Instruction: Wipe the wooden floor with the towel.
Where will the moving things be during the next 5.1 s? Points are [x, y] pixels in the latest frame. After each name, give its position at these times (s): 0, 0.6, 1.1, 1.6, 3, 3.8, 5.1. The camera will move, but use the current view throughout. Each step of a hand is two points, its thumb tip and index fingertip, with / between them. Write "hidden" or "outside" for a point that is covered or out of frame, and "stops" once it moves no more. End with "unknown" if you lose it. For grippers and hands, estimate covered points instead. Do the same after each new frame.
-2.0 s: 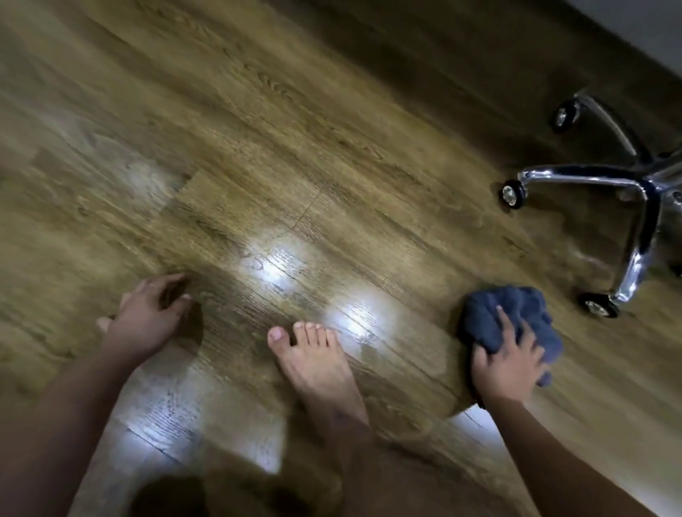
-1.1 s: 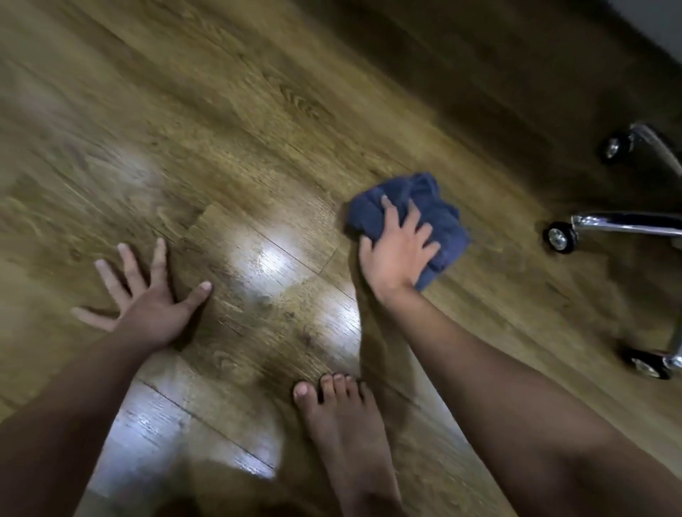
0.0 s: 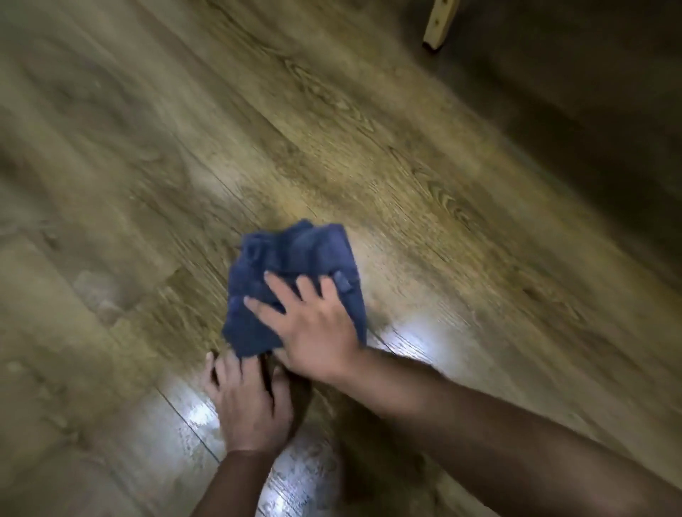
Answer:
dark blue towel: [295, 286] [306, 143] [200, 182] [100, 341] outside outside outside
left hand: [278, 368]/[265, 351] [133, 293]/[105, 284] outside outside outside outside outside
right hand: [278, 333]/[258, 290] [270, 170]/[279, 130] [189, 221]/[176, 179] [111, 402]/[58, 368] outside outside outside

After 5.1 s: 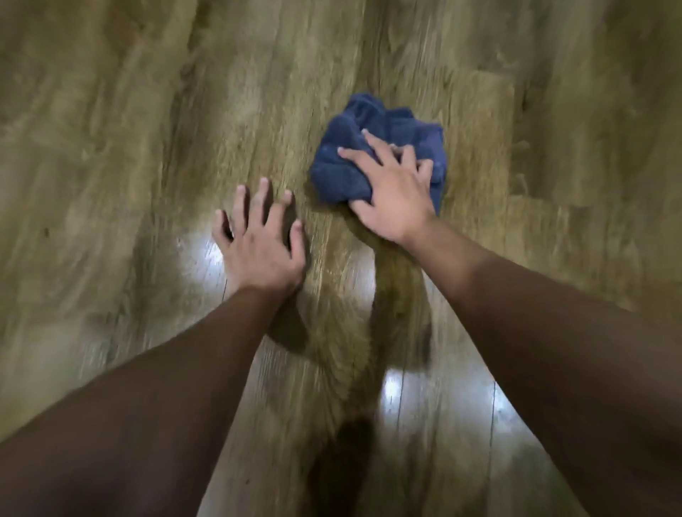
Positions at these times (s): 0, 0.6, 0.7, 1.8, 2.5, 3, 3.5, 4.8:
dark blue towel: [378, 155] [271, 432] [270, 430] [227, 246] [205, 362] [139, 232] [145, 331] [19, 270]
left hand: [295, 226]/[285, 197] [167, 321]/[111, 281] [169, 320]/[110, 277] [143, 310]/[119, 270] [88, 376]/[35, 346] [88, 375]/[32, 341] [46, 393]/[30, 341] outside
right hand: [352, 201]/[343, 153] outside/[218, 463] outside/[215, 457] [201, 306]/[177, 257] [187, 437]/[146, 395] [100, 276]/[68, 239] [116, 393]/[72, 356] outside

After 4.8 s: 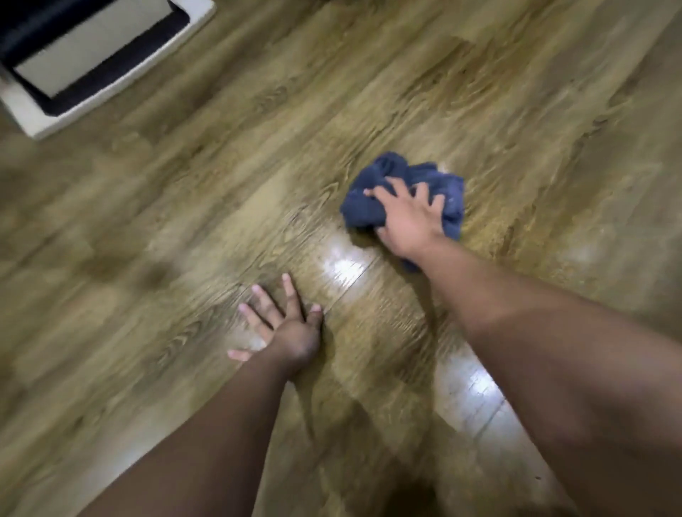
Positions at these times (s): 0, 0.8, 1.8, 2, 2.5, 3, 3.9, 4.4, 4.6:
dark blue towel: [405, 203] [282, 421] [199, 467] outside outside outside [253, 507] outside [371, 346]
left hand: [317, 300]/[286, 274] [208, 379]/[165, 362] outside/[77, 506] outside outside outside outside outside outside
right hand: [379, 228]/[370, 192] [277, 489]/[232, 452] outside/[143, 511] outside [222, 482]/[227, 441] outside outside/[202, 491] outside [362, 380]/[342, 332]

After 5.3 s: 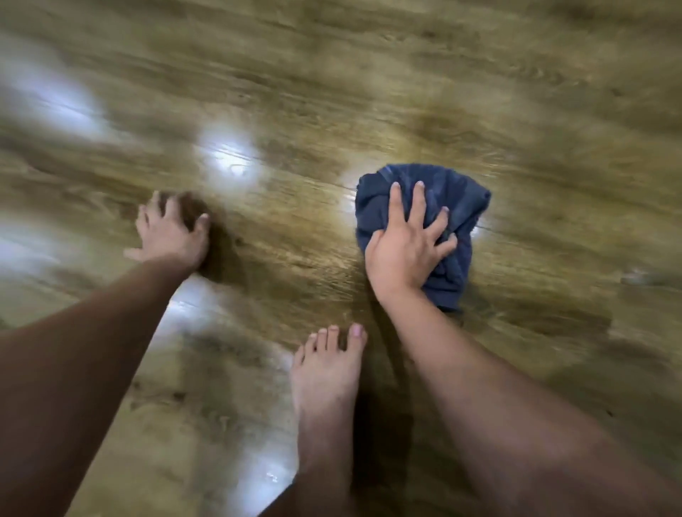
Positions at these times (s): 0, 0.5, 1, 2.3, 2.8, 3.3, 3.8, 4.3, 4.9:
dark blue towel: [420, 228] [205, 295] [289, 170] [329, 164] [255, 127] [356, 133] [528, 165] [543, 242] [678, 324]
left hand: [205, 215]/[182, 199] [112, 326]/[100, 317] [198, 256]/[174, 235] [202, 213]/[155, 190] [190, 200]/[161, 196] [286, 186]/[267, 157] [349, 208]/[343, 171] [430, 280]/[452, 217] [490, 300]/[539, 238]
right hand: [382, 235]/[399, 190] [172, 324]/[152, 301] [286, 201]/[260, 167] [319, 187]/[307, 144] [241, 151]/[226, 109] [345, 163]/[331, 122] [495, 184]/[512, 139] [516, 264]/[529, 218] [632, 309]/outside

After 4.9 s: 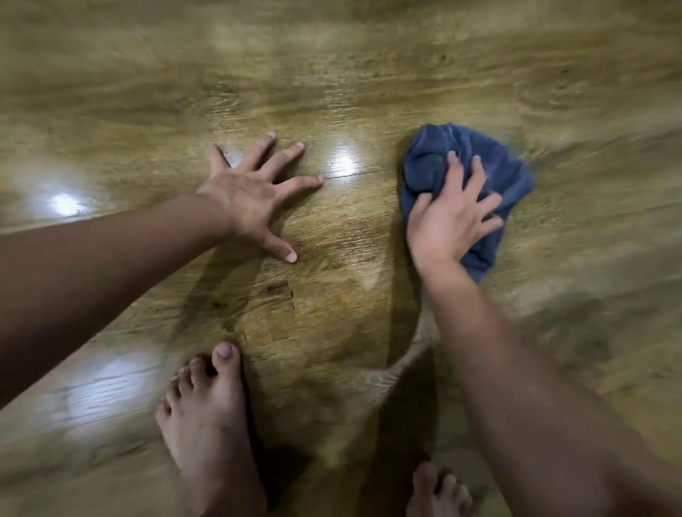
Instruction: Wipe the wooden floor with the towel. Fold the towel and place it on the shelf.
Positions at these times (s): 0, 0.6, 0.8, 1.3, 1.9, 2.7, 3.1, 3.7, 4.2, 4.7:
dark blue towel: [462, 195] [532, 242] [581, 268] [494, 301] [561, 288] [537, 441] [416, 432] hidden hidden hidden
left hand: [301, 259]/[319, 173] [370, 247]/[392, 205] [393, 231]/[393, 198] [414, 231]/[468, 184] [475, 264]/[505, 209] [459, 335]/[502, 309] [547, 360]/[525, 358] unknown
right hand: [425, 200]/[450, 160] [505, 261]/[528, 225] [544, 272]/[578, 250] [466, 321]/[488, 285] [522, 271]/[563, 256] [518, 428]/[548, 419] [447, 429]/[448, 404] unknown

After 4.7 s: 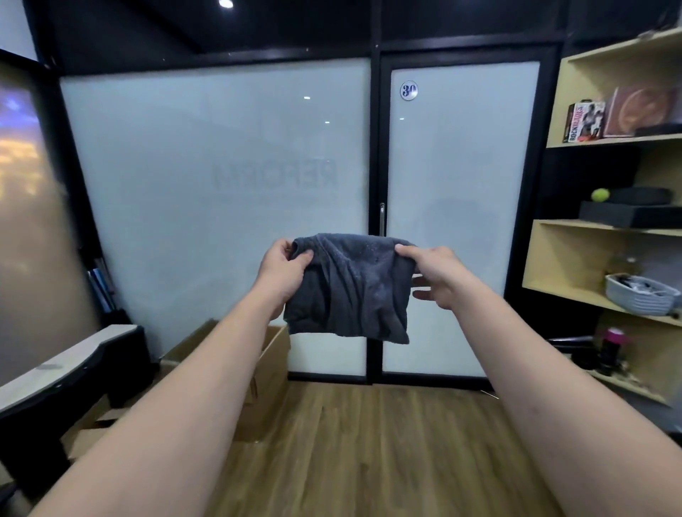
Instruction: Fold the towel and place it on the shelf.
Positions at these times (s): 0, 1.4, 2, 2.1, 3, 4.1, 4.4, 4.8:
dark blue towel: [350, 286] [518, 283] [510, 305] [507, 332] [529, 279] [496, 240] [496, 247] [522, 243]
left hand: [309, 252]/[305, 253] [439, 247]/[433, 245] [442, 264]/[442, 275] [445, 296]/[446, 303] [541, 222]/[530, 241] [471, 203]/[469, 203] [471, 216]/[475, 208] [532, 211]/[525, 212]
right hand: [393, 249]/[400, 260] [583, 266]/[611, 258] [584, 269]/[584, 276] [566, 298]/[580, 304] [537, 215]/[524, 239] [541, 215]/[541, 213] [521, 211]/[522, 210] [536, 215]/[528, 206]

